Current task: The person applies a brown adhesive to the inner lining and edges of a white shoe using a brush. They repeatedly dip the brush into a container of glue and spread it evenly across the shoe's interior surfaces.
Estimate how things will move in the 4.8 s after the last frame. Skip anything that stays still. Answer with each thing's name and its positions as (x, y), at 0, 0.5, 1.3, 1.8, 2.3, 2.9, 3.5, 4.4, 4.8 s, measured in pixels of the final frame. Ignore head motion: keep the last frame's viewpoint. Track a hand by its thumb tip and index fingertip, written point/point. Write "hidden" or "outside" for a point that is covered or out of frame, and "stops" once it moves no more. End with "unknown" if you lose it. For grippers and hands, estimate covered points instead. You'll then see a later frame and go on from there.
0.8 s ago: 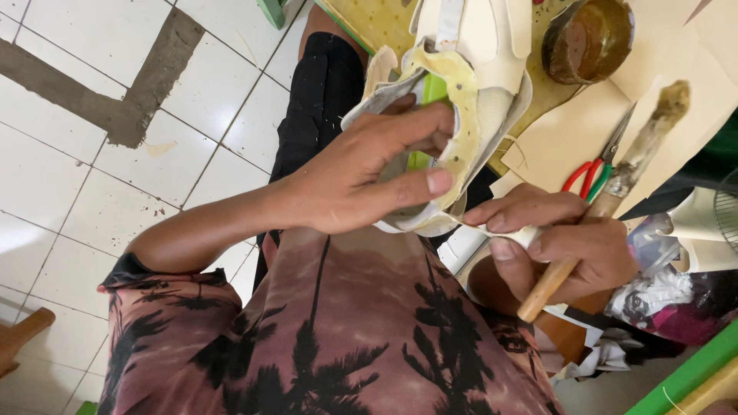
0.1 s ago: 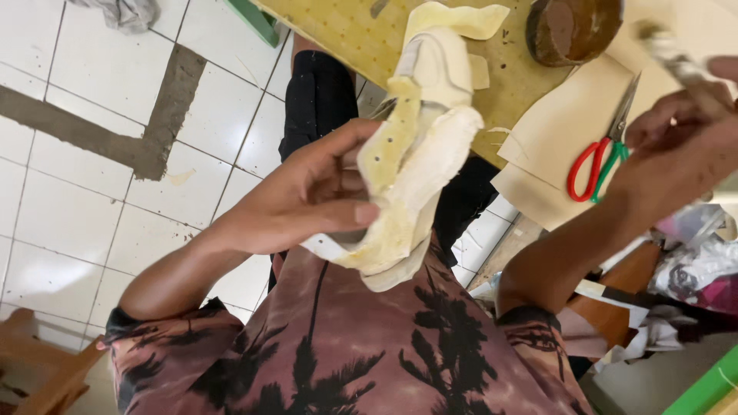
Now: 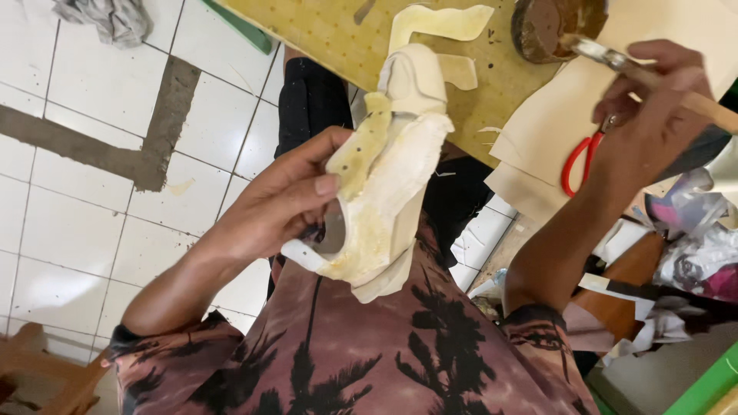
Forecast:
white shoe: (390, 171) (363, 133) (411, 139) (430, 135) (424, 138) (403, 134) (393, 138) (383, 130) (383, 130)
wooden-handled glue brush: (657, 83) (617, 28) (676, 97) (553, 262) (546, 274) (539, 293) (546, 270) (519, 290) (500, 301)
left hand: (338, 195)/(377, 162) (333, 211)/(342, 132) (394, 200)/(417, 148) (414, 203)/(432, 167) (412, 200)/(424, 176) (416, 197)/(409, 175) (405, 198)/(402, 170) (401, 182)/(385, 164) (401, 184)/(383, 162)
right hand: (687, 73)/(635, 57) (603, 18)/(586, 19) (712, 91)/(674, 86) (524, 263)/(534, 247) (517, 277)/(526, 262) (511, 290)/(513, 280) (516, 272)/(525, 253) (488, 285)/(495, 277) (474, 289)/(483, 293)

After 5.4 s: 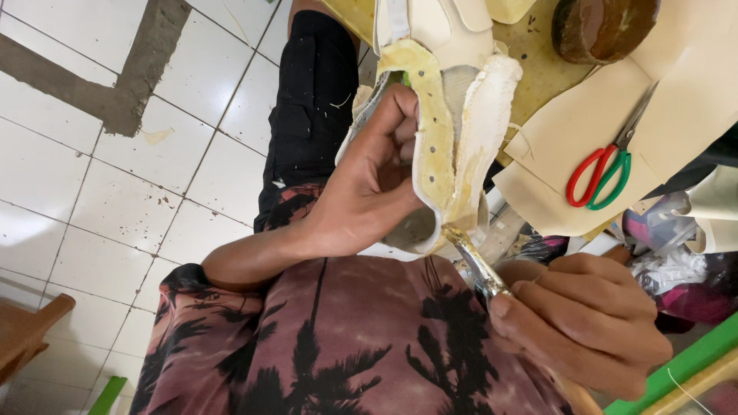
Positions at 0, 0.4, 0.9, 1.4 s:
white shoe: (443, 115) (438, 114) (436, 114) (458, 128)
wooden-handled glue brush: (517, 319) (523, 323) (512, 325) (573, 315)
left hand: (450, 179)/(433, 152) (448, 177)/(432, 149) (446, 178)/(426, 149) (451, 196)/(438, 166)
right hand: (491, 304)/(499, 309) (508, 322)/(507, 313) (503, 332)/(497, 317) (531, 306)/(552, 301)

